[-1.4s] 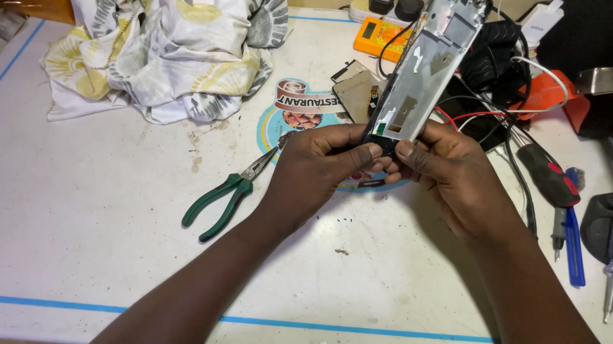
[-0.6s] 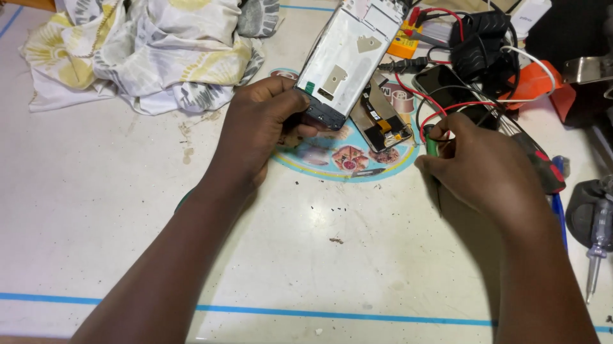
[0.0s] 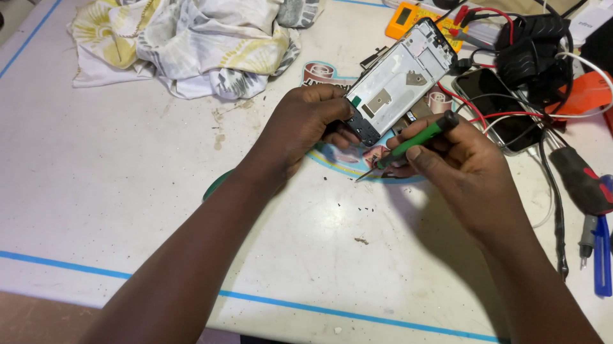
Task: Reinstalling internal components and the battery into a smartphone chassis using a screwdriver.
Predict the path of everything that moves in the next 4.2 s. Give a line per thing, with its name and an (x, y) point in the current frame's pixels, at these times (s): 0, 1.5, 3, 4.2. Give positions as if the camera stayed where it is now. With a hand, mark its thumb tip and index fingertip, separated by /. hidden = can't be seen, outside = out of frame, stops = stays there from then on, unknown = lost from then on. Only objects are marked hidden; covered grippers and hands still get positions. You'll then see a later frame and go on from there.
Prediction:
silver smartphone chassis: (397, 81) (443, 173) stops
green precision screwdriver: (410, 145) (479, 119) (481, 116) (463, 120)
left hand: (351, 114)/(350, 119) (398, 161)/(398, 157) (399, 161)/(400, 159) (393, 166)/(393, 156)
right hand: (411, 150)/(407, 135) (475, 124)/(478, 105) (472, 117)/(480, 104) (453, 125)/(461, 112)

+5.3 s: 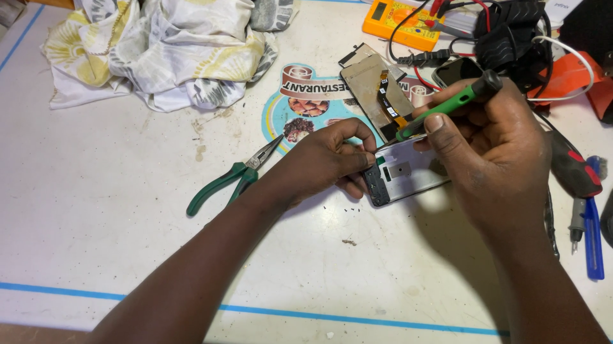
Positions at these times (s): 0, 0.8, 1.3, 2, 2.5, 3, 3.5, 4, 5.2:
silver smartphone chassis: (420, 167) (420, 167) (419, 168) (416, 171) (414, 170) (415, 170) (410, 171) stops
green precision screwdriver: (441, 111) (439, 117) (436, 117) (427, 125) (417, 113) (422, 113) (421, 121) (418, 123) (417, 126)
left hand: (375, 158)/(372, 155) (374, 158)/(372, 157) (372, 164)/(368, 151) (371, 165)/(368, 155) (367, 168)/(367, 155) (372, 162)/(367, 154) (370, 163)/(366, 155) (370, 163)/(367, 155) (365, 167)/(366, 155)
right hand: (429, 115)/(435, 103) (434, 126)/(434, 105) (431, 123)/(431, 106) (406, 133)/(421, 120) (409, 123)/(401, 92) (391, 128)/(413, 83) (392, 139)/(407, 75) (393, 145)/(412, 77) (397, 136)/(420, 104)

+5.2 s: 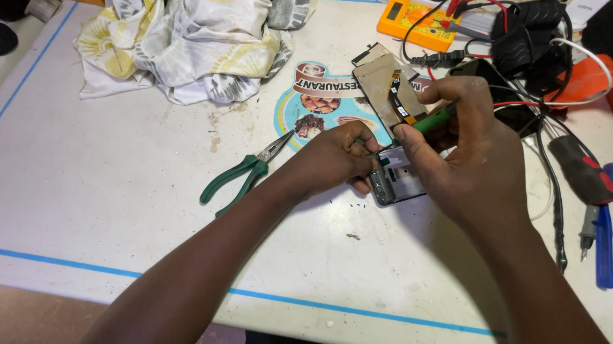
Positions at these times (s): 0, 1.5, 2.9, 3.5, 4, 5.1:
silver smartphone chassis: (416, 171) (418, 151) (417, 155) (416, 156) (417, 156) (402, 152)
green precision screwdriver: (425, 124) (448, 109) (444, 112) (444, 113) (442, 115) (421, 140)
left hand: (374, 164)/(375, 152) (370, 151)/(377, 142) (368, 151)/(371, 148) (368, 151)/(370, 148) (370, 152)/(368, 151) (370, 171)/(374, 137)
right hand: (405, 133)/(429, 103) (431, 107)/(474, 71) (428, 111)/(468, 75) (427, 111)/(469, 73) (424, 114)/(463, 77) (409, 147)/(419, 93)

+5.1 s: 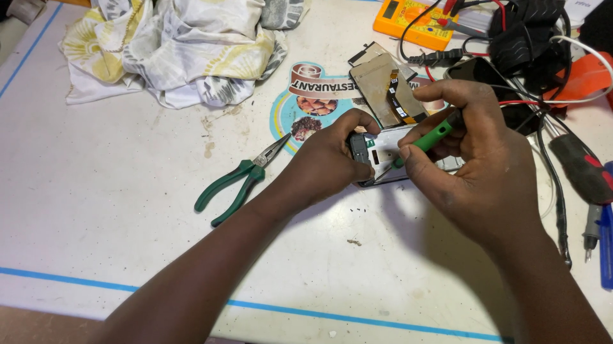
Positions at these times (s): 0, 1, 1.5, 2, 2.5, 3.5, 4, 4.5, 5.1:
silver smartphone chassis: (402, 155) (399, 154) (402, 155) (405, 154) (397, 153) (399, 152) (395, 140) (398, 141) (412, 160)
green precision screwdriver: (423, 144) (413, 161) (416, 156) (413, 159) (412, 156) (417, 152) (383, 156) (368, 158) (443, 120)
left hand: (370, 175)/(374, 139) (373, 175)/(376, 138) (371, 176)/(375, 137) (373, 173)/(377, 137) (368, 175)/(374, 136) (370, 175)/(372, 137) (339, 130)/(345, 116) (335, 131)/(345, 120) (365, 153)/(368, 148)
right hand: (411, 151)/(421, 95) (413, 179)/(393, 129) (403, 170)/(395, 128) (398, 176)/(402, 146) (389, 167)/(412, 142) (393, 164)/(418, 138) (371, 169)/(387, 127) (360, 169)/(370, 137) (432, 120)/(465, 84)

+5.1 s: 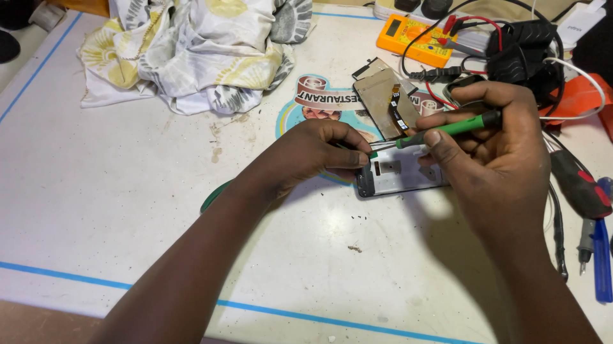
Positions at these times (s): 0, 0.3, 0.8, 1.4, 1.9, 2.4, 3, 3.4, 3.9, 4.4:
green precision screwdriver: (441, 132) (442, 132) (441, 132) (446, 131) (446, 130) (449, 137) (432, 145) (430, 146) (438, 143) (443, 138)
left hand: (367, 161)/(370, 157) (368, 161)/(369, 160) (371, 157)/(368, 163) (372, 156)/(371, 159) (372, 159)/(371, 160) (351, 166)/(368, 146) (357, 167)/(370, 155) (357, 166)/(372, 153) (369, 159)/(368, 158) (370, 156)/(368, 158)
right hand: (430, 132)/(462, 99) (432, 131)/(465, 99) (429, 133)/(461, 99) (434, 129)/(468, 98) (438, 126)/(471, 97) (436, 134)/(478, 95) (415, 147)/(445, 106) (414, 147)/(444, 108) (421, 144)/(453, 104) (432, 136)/(466, 98)

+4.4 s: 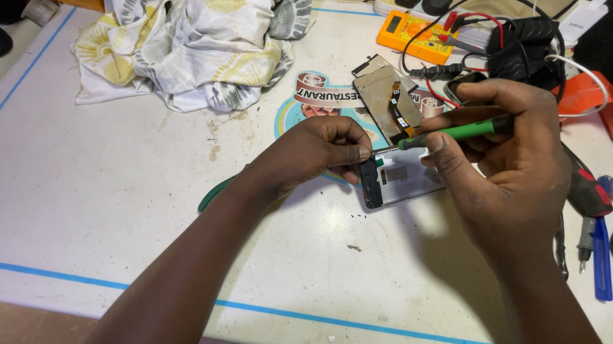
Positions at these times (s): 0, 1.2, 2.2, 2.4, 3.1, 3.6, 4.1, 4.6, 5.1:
silver smartphone chassis: (416, 174) (417, 174) (416, 175) (420, 177) (413, 166) (412, 169) (412, 170) (410, 172) (394, 151)
green precision screwdriver: (445, 135) (445, 140) (425, 152) (440, 148) (427, 164) (418, 167) (421, 170) (421, 167) (395, 176)
left hand: (370, 154)/(368, 155) (362, 164)/(375, 150) (361, 164)/(371, 154) (365, 167)/(374, 152) (360, 165)/(360, 150) (356, 167)/(354, 155) (358, 169)/(355, 157) (355, 169)/(355, 159) (347, 145)/(349, 131)
right hand: (435, 133)/(470, 94) (429, 140)/(466, 96) (412, 154)/(420, 123) (432, 154)/(446, 109) (407, 151)/(421, 152) (420, 152)/(415, 135) (417, 151)/(415, 128) (412, 159)/(416, 131) (394, 185)/(404, 133)

